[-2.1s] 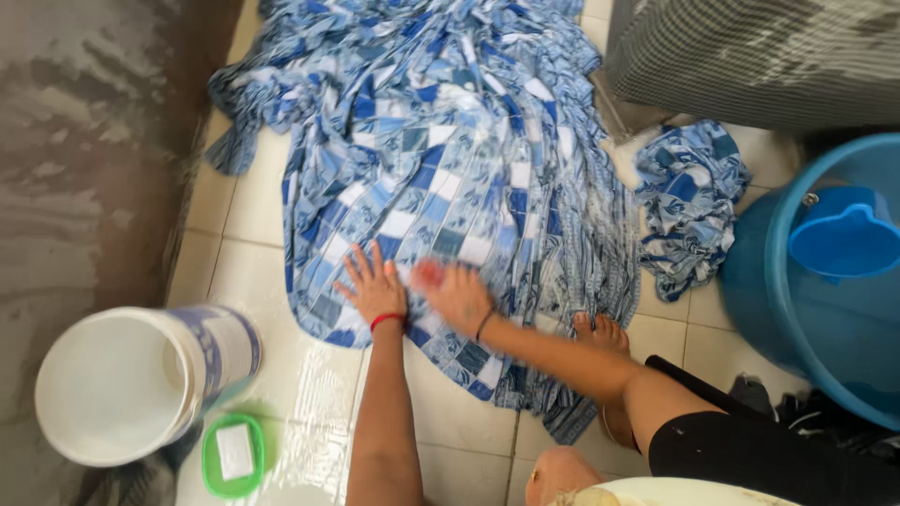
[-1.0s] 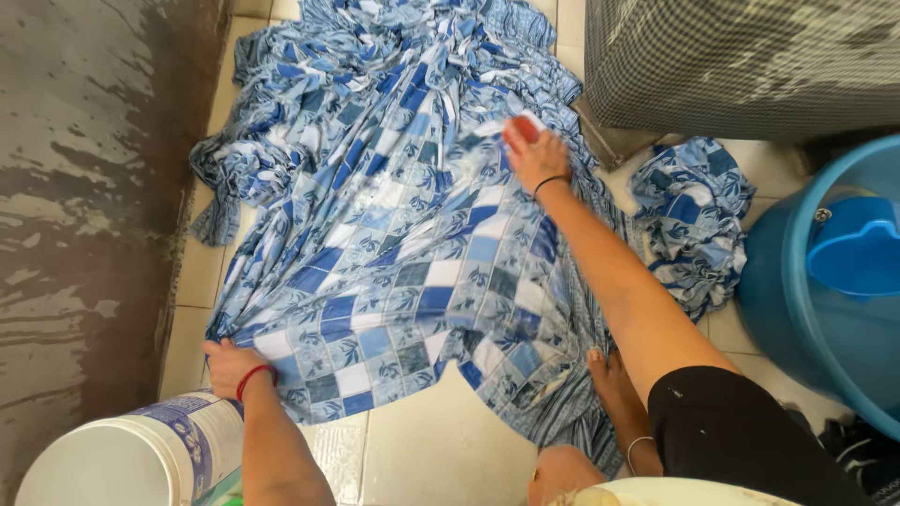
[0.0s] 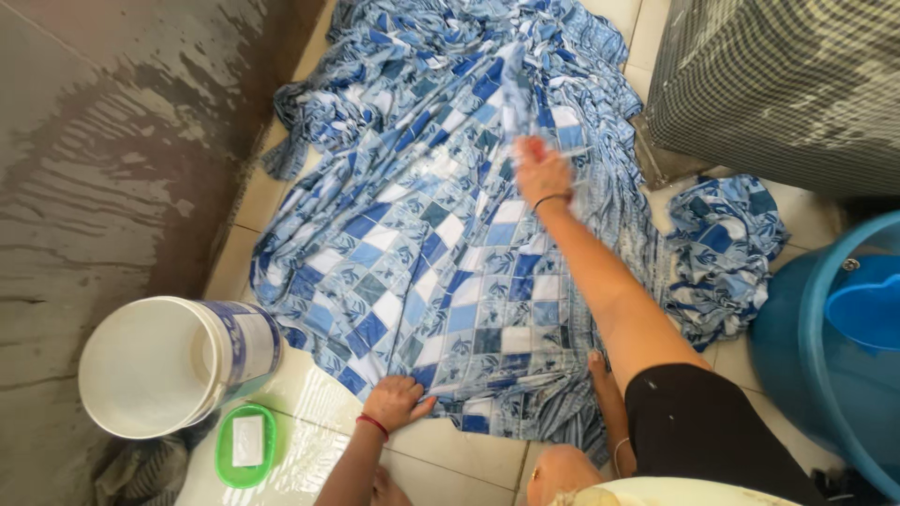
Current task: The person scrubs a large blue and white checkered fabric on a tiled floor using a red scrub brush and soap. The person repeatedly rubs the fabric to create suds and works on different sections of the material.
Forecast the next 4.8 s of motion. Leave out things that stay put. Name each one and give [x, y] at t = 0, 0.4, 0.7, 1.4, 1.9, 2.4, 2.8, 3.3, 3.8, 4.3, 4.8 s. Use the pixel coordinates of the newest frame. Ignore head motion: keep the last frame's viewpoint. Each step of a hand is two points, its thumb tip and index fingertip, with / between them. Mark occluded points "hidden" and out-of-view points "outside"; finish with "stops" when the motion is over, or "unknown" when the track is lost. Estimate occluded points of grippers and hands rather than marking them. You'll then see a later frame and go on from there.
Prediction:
blue and white checkered fabric: [457, 225] [460, 215] [461, 213] [470, 200] [466, 217] [466, 228] [453, 216] [454, 210] [471, 216] [464, 208] [461, 214]
red scrub brush: [533, 153] [408, 329] [488, 141] [470, 234] [477, 214] [413, 365] [523, 209] [561, 142] [450, 192] [410, 370] [584, 175]
left hand: [431, 397]/[413, 397] [431, 393]/[413, 391] [435, 395]/[417, 394] [426, 210]/[405, 207] [365, 250]/[357, 235] [376, 326]/[359, 302] [369, 325]/[352, 301] [357, 327]/[341, 303] stops
right hand: [508, 161]/[508, 145] [387, 326]/[395, 310] [470, 157]/[472, 125] [462, 249]/[471, 204] [467, 229]/[488, 190] [407, 363]/[403, 347] [508, 226]/[519, 210] [531, 148]/[544, 117] [444, 195]/[446, 198] [406, 357]/[406, 347] [563, 191]/[577, 158]

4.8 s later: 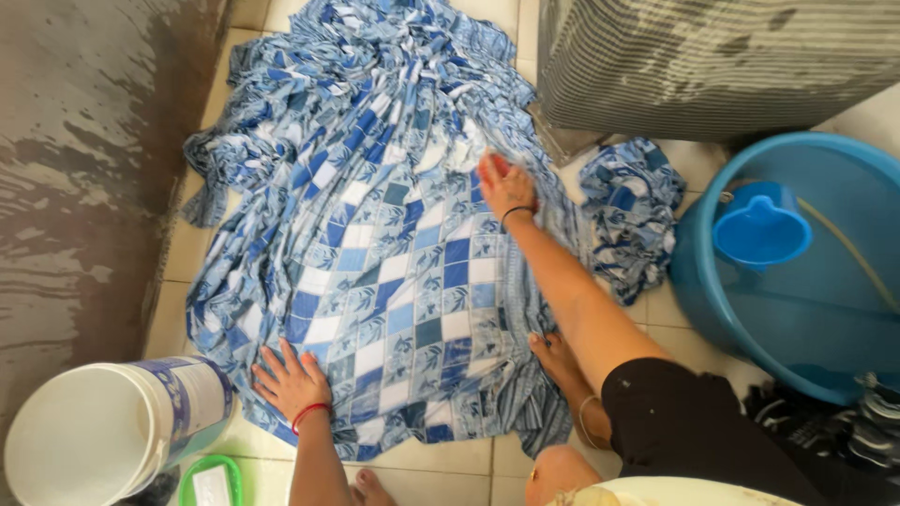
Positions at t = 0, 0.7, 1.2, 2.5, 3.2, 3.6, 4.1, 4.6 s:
blue and white checkered fabric: [387, 232] [394, 230] [383, 246] [399, 241] [382, 250] [381, 256] [387, 284] [384, 280]
red scrub brush: [495, 173] [495, 301] [404, 383] [527, 195] [440, 399] [524, 241] [494, 345] [471, 403]
left hand: [307, 361]/[282, 346] [361, 265]/[359, 263] [274, 319]/[261, 314] [378, 351]/[361, 331] [398, 378]/[383, 350] [390, 392]/[373, 363] [477, 406]/[472, 399] [462, 441]/[456, 430]
right hand: [480, 191]/[485, 159] [486, 314]/[498, 273] [400, 403]/[398, 356] [512, 212]/[513, 180] [437, 419]/[422, 386] [508, 260]/[511, 228] [485, 345]/[481, 320] [481, 423]/[473, 372]

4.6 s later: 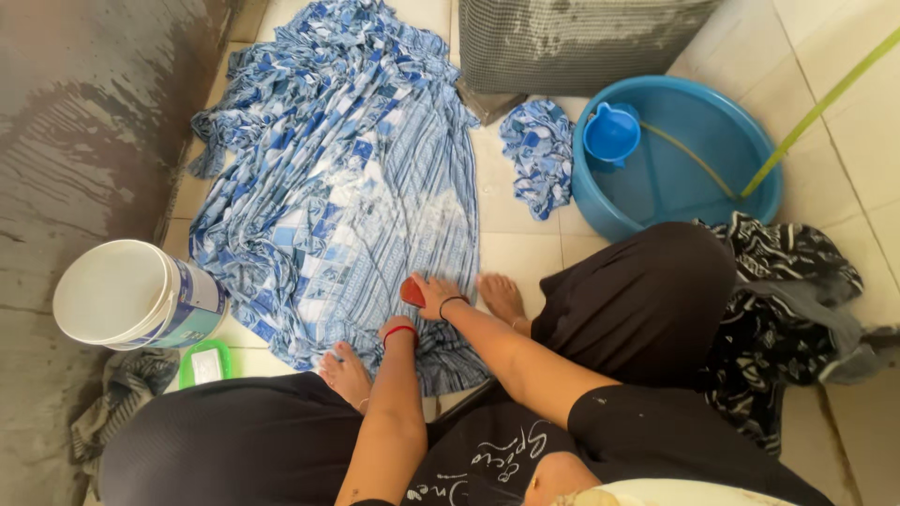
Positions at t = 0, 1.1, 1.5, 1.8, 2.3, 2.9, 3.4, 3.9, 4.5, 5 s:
blue and white checkered fabric: [345, 197] [346, 177] [351, 170] [347, 171] [352, 183] [355, 175] [358, 172] [353, 170] [358, 168] [361, 192]
red scrub brush: [416, 292] [454, 132] [426, 234] [438, 110] [422, 104] [378, 127] [311, 217] [300, 217] [351, 123] [441, 157]
left hand: [413, 329]/[409, 324] [320, 240]/[299, 230] [315, 236]/[293, 224] [309, 236]/[290, 224] [311, 243]/[294, 229] [301, 251]/[293, 236] [286, 253]/[270, 236] [287, 253]/[270, 240] [327, 246]/[321, 248] [416, 292]/[411, 295]
right hand: [425, 308]/[417, 268] [440, 147]/[437, 133] [417, 214]/[424, 219] [420, 127]/[417, 115] [407, 113]/[418, 107] [366, 135]/[379, 132] [301, 217]/[303, 211] [300, 211]/[307, 215] [348, 139]/[349, 112] [433, 167]/[436, 141]

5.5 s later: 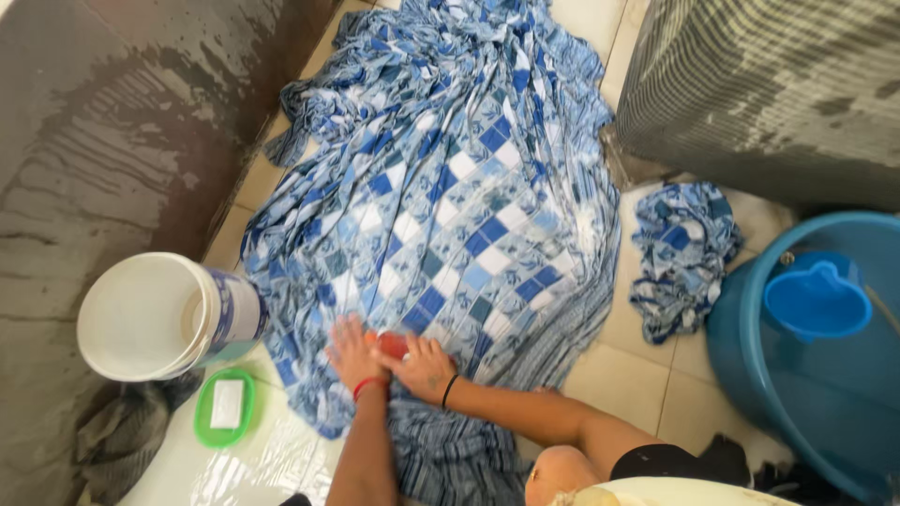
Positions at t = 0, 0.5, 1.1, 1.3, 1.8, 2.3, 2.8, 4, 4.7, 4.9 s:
blue and white checkered fabric: [443, 232] [440, 220] [441, 224] [445, 216] [433, 218] [454, 248] [461, 253] [453, 223] [454, 214] [457, 227]
red scrub brush: [397, 346] [466, 197] [468, 168] [339, 320] [453, 148] [555, 221] [472, 307] [507, 146] [502, 137] [440, 213]
left hand: [372, 333]/[351, 313] [358, 339]/[341, 320] [357, 348]/[333, 333] [349, 348]/[324, 334] [356, 337]/[338, 332] [464, 368]/[456, 367] [410, 343]/[390, 323] [375, 356]/[352, 336] [379, 347]/[356, 327] [384, 343]/[368, 329]
right hand: [387, 358]/[375, 346] [461, 219]/[463, 208] [460, 179]/[455, 164] [326, 318]/[337, 305] [441, 163]/[452, 141] [534, 237]/[545, 203] [472, 322]/[465, 308] [488, 155]/[489, 132] [481, 141]/[482, 118] [433, 222]/[431, 192]

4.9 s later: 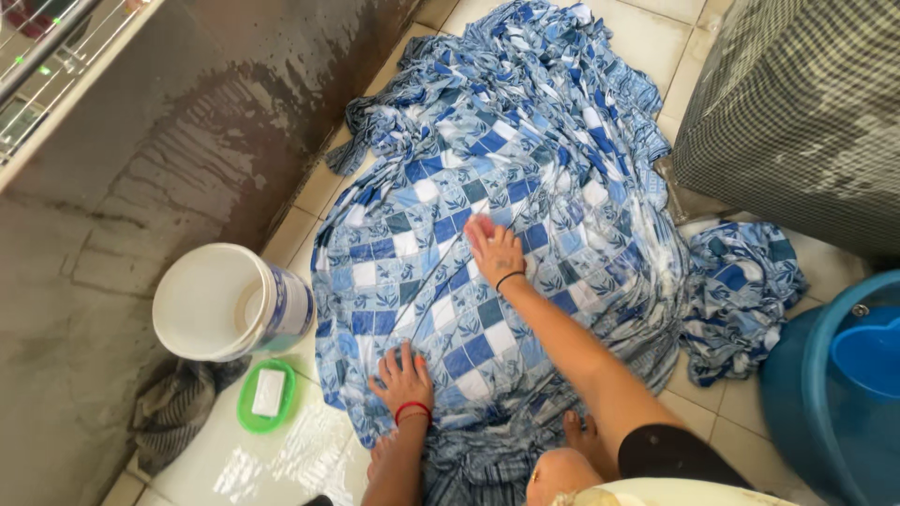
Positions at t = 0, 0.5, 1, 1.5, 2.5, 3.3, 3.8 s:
blue and white checkered fabric: [499, 246] [513, 283] [508, 246] [513, 229] [511, 229] [550, 304] [528, 272]
red scrub brush: [482, 231] [591, 263] [472, 270] [420, 341] [406, 190] [527, 334] [522, 336]
left hand: [418, 356]/[404, 340] [494, 376]/[485, 377] [416, 378]/[395, 357] [456, 400]/[449, 376] [468, 396]/[460, 370] [505, 398]/[496, 401] [454, 307]/[430, 284]
right hand: [475, 240]/[476, 209] [571, 268]/[585, 231] [466, 282]/[488, 281] [409, 339]/[429, 341] [395, 201]/[401, 172] [511, 330]/[530, 285] [509, 337]/[527, 296]

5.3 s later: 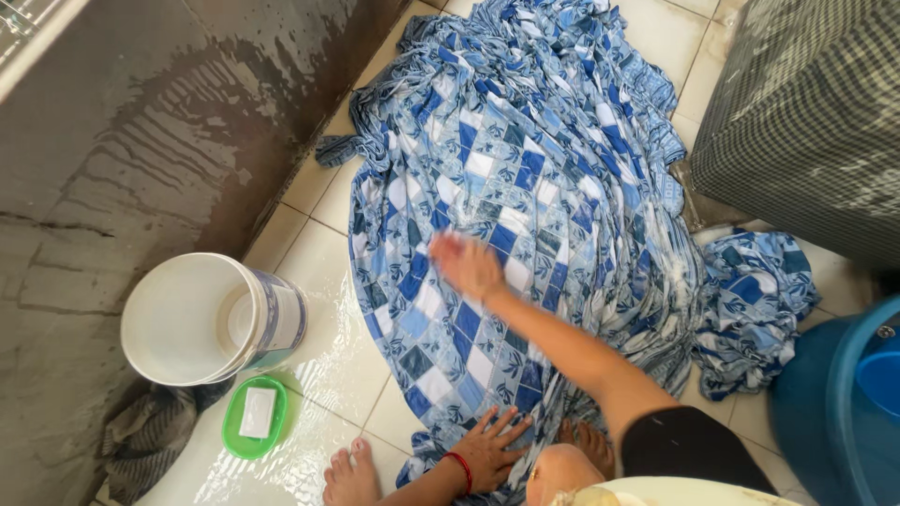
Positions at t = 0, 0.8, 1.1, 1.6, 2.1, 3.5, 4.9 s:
blue and white checkered fabric: [520, 232] [526, 258] [490, 309] [485, 286] [485, 286] [505, 279] [496, 283]
red scrub brush: [449, 252] [547, 259] [513, 271] [548, 277] stops
white soap bar: [257, 413] [257, 413] [257, 413] [257, 413] [241, 414] [462, 269] [438, 335]
left hand: [513, 472]/[529, 450] [413, 331]/[386, 306] [460, 409]/[464, 381] [438, 376]/[424, 351] [416, 374]/[392, 350] [437, 383]/[371, 355] [437, 382]/[372, 355]
right hand: [447, 256]/[455, 265] [531, 268]/[543, 233] [499, 281]/[508, 244] [292, 409]/[264, 409] [253, 434]/[229, 429] [457, 283]/[457, 277] [452, 299]/[449, 292]

